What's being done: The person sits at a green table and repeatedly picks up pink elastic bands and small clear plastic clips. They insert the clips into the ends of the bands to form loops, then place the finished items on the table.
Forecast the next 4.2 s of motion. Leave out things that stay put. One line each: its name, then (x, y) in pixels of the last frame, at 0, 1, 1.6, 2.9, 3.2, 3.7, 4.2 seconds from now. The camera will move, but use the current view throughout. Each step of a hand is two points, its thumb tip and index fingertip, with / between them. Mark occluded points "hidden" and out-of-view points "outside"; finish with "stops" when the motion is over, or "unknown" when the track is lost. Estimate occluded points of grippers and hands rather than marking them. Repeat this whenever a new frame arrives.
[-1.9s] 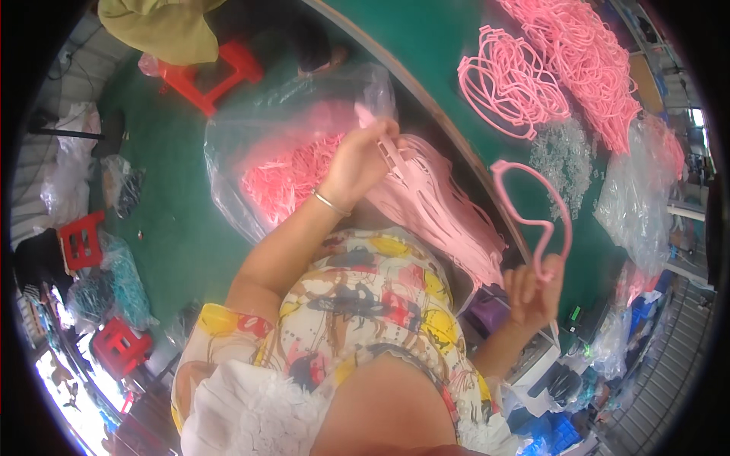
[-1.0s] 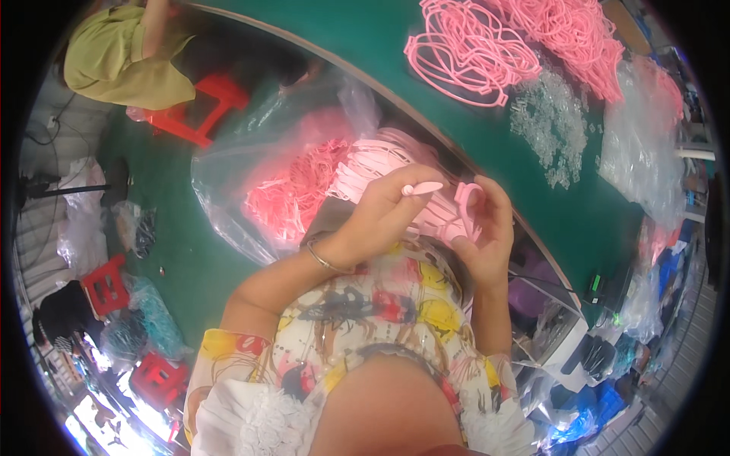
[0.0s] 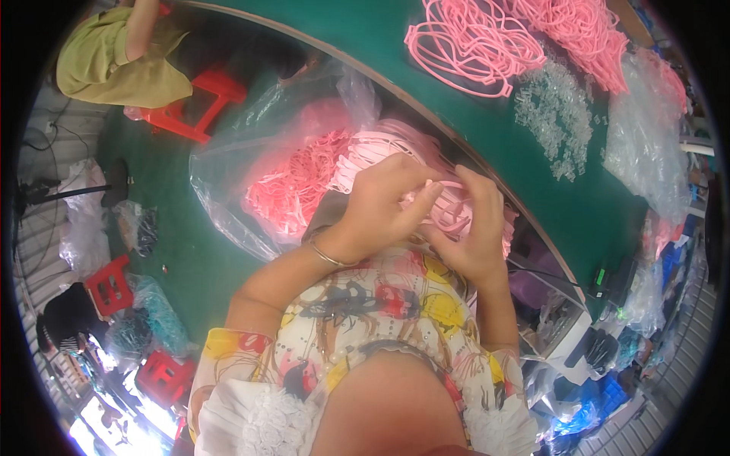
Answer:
pink goggle frame: (454, 203) (478, 241) (506, 255) (510, 260) (514, 261) (511, 260) hidden
pink elastic strap: (436, 186) (452, 223) (485, 238) (472, 240) (477, 244) (470, 251) (465, 254)
small clear plastic clip: hidden hidden hidden (492, 185) (493, 226) (485, 243) (481, 240)
left hand: (435, 191)/(435, 182) (436, 215)/(427, 218) (484, 214)/(476, 219) (488, 186)/(492, 177) (491, 227)/(493, 219) (470, 237)/(480, 230) (463, 243)/(476, 233)
right hand: (431, 216)/(460, 167) (470, 237)/(472, 227) (500, 253)/(502, 254) (488, 250)/(492, 255) (491, 250)/(498, 253) (488, 251)/(494, 250) (485, 246)/(484, 246)

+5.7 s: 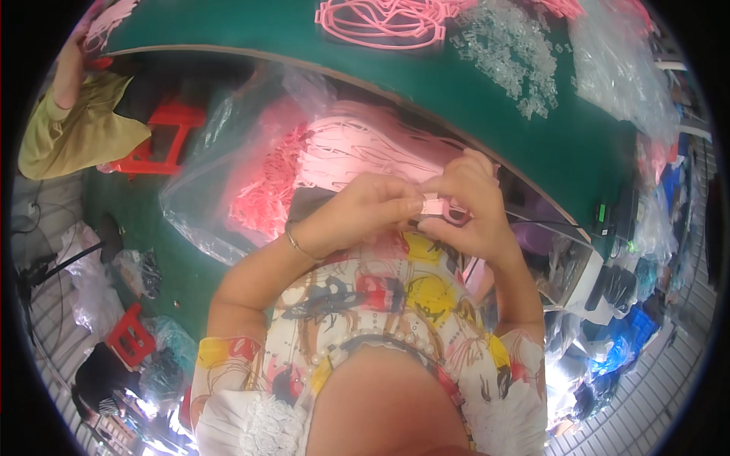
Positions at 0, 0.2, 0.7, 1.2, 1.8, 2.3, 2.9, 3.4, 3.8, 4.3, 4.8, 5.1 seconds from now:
pink goggle frame: (457, 213) (459, 211) (454, 198) (447, 212) (407, 143) (314, 210) (229, 209) (206, 256) (233, 253) (250, 246) (245, 243) (239, 244)
pink elastic strap: (433, 207) (434, 208) (419, 193) (412, 221) (371, 152) (309, 145) (271, 253) (234, 285) (241, 305) (254, 301) (252, 295) (249, 290)
pink goggle frame: hidden hidden hidden hidden (379, 28) (379, 28) (379, 28) (405, 35) (416, 110) (425, 214) stops
small clear plastic clip: (431, 205) (434, 207) (422, 193) (413, 219) (376, 148) hidden hidden hidden hidden hidden hidden hidden
left hand: (418, 205)/(418, 216) (423, 201)/(426, 211) (415, 195)/(416, 198) (405, 214)/(408, 224) (365, 167)/(370, 164) (299, 130)/(318, 114) (445, 243)/(456, 237) (408, 136)/(422, 114) (399, 179)/(411, 157) (423, 212)/(418, 212) (427, 211)/(421, 209) (426, 208)/(426, 204)
right hand: (430, 215)/(432, 199) (426, 220)/(428, 195) (428, 201)/(428, 188) (424, 226)/(417, 209) (396, 161)/(392, 119) (306, 205)/(295, 203) (305, 104)/(312, 84) (452, 44)/(457, 37) (448, 177)/(446, 174) (469, 192)/(472, 182) (480, 178)/(482, 164) (482, 183)/(485, 167)

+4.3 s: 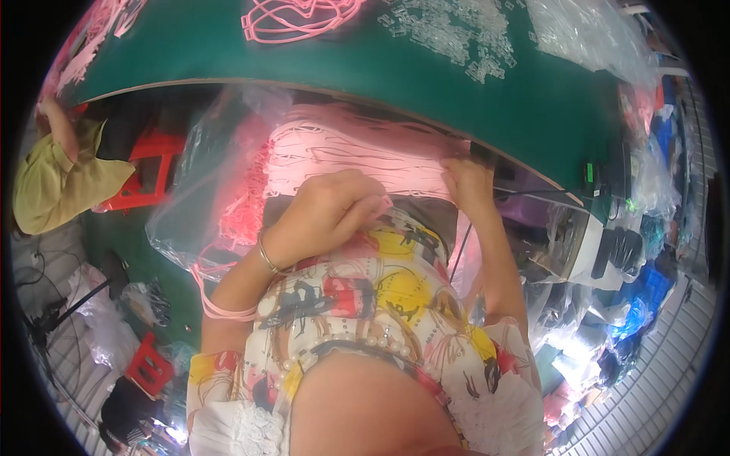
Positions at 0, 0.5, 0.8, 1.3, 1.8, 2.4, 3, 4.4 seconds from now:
pink goggle frame: (212, 262) (211, 260) (209, 262) (200, 252) (195, 273) (193, 282) (197, 283) (237, 292)
pink elastic strap: (222, 313) (223, 308) (223, 304) (227, 288) (209, 316) (208, 326) (212, 328) (205, 334)
pink goggle frame: (386, 205) (390, 203) (392, 201) (424, 218) (355, 209) (327, 220) (337, 222) (292, 230)
pink elastic strap: hidden hidden (454, 170) (363, 155) (382, 179) (342, 195) (341, 192) (319, 189)
left hand: (377, 203)/(373, 204) (382, 202)/(378, 200) (383, 199)/(384, 195) (415, 217)/(417, 212) (340, 189)/(351, 188) (306, 200)/(317, 199) (317, 201)/(329, 203) (294, 205)/(296, 217)
right hand: (444, 174)/(445, 164) (453, 158)/(453, 143) (454, 162)/(454, 145) (444, 206)/(437, 186) (422, 207)/(410, 200) (358, 190)/(356, 200) (356, 192)/(356, 204) (349, 175)/(337, 173)

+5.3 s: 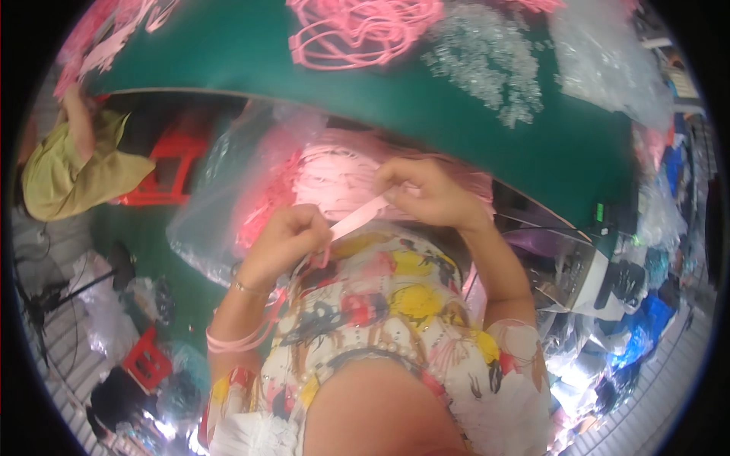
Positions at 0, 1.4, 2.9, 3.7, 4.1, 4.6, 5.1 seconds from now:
pink goggle frame: (276, 301) (220, 296) (220, 304) (228, 298) (225, 299) stops
pink goggle frame: (321, 253) (344, 253) hidden hidden hidden hidden (382, 234)
pink elastic strap: (357, 218) (376, 219) (361, 226) (359, 205) (354, 219) (348, 224) (352, 227)
small clear plastic clip: hidden (419, 132) (362, 221) (358, 207) (357, 216) (350, 223) (352, 225)
left hand: (327, 234)/(325, 245) (351, 233)/(349, 243) (348, 228)/(360, 206) (354, 213)/(360, 200) (354, 228)/(354, 218) (337, 229)/(332, 223) (340, 238)/(346, 240)
right hand: (388, 198)/(376, 189) (424, 141)/(426, 130) (375, 220)/(374, 220) (367, 203)/(367, 199) (367, 219)/(364, 210) (360, 219)/(367, 232) (354, 224)/(365, 231)

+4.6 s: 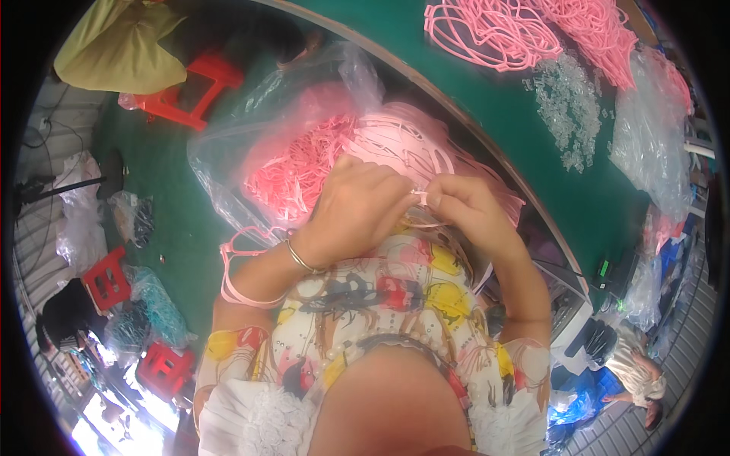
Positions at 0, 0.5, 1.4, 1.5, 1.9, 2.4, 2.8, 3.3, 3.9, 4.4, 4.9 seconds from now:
pink goggle frame: (251, 238) (246, 236) (242, 253) (241, 250) (248, 190) (234, 217) (230, 228) (231, 231) (230, 223) (236, 211) (236, 205)
pink elastic strap: (242, 299) (243, 295) (262, 280) (274, 266) (275, 250) (259, 267) (256, 269) (252, 272) (246, 272) stops
pink goggle frame: hidden (452, 219) (471, 130) (501, 140) (594, 186) (612, 202) (540, 164) (481, 189) (476, 197) (467, 191) (463, 190)
pink elastic strap: (419, 198) (425, 202) (458, 164) (474, 175) (478, 180) (451, 164) (437, 168) (453, 161) (454, 193) (448, 183) (442, 181)
left hand: (406, 199)/(405, 192) (412, 209)/(410, 214) (407, 164)/(424, 175) (421, 147)/(443, 161) (404, 124)/(414, 125) (355, 95)/(361, 85) (399, 100)/(419, 100) (458, 157)/(472, 146) (432, 158)/(465, 140) (442, 184)/(460, 127) (444, 182)/(454, 121)
right hand: (431, 198)/(431, 213) (430, 200)/(434, 211) (576, 168)/(538, 155) (617, 194)/(576, 174) (649, 254)/(634, 262) (645, 269)/(633, 274) (584, 233)/(573, 231) (442, 211)/(488, 156) (448, 221)/(496, 170) (441, 214)/(488, 167) (437, 211)/(481, 164)

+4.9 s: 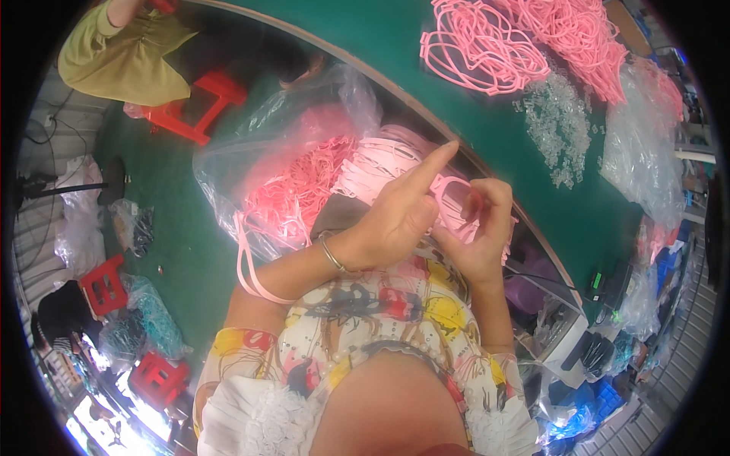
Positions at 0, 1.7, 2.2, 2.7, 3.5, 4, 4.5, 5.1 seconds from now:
pink goggle frame: (243, 219) (261, 215) (287, 190) (306, 181) (308, 161) (373, 239) (372, 216) (370, 180)
pink elastic strap: (251, 279) (266, 266) (283, 257) (296, 252) (299, 219) (340, 216) (360, 249) (330, 237)
pink goggle frame: (454, 209) (502, 247) (495, 260) (492, 267) (486, 258) (465, 249) (466, 248) (506, 264)
pink elastic strap: (433, 201) (475, 223) (486, 238) (489, 244) (469, 238) (456, 226) (456, 224) (479, 246)
left hand: (434, 201)/(445, 144) (461, 217)/(451, 225) (490, 209)/(470, 223) (502, 210)/(475, 225) (508, 169)/(509, 159) (509, 130)/(512, 125) (503, 164)/(506, 159) (485, 237)/(492, 233)
right hand: (429, 228)/(471, 184) (488, 252)/(492, 227) (503, 255)/(501, 260) (500, 262)/(498, 270) (483, 255)/(480, 257) (458, 254)/(460, 251) (459, 252)/(464, 252) (497, 259)/(499, 259)

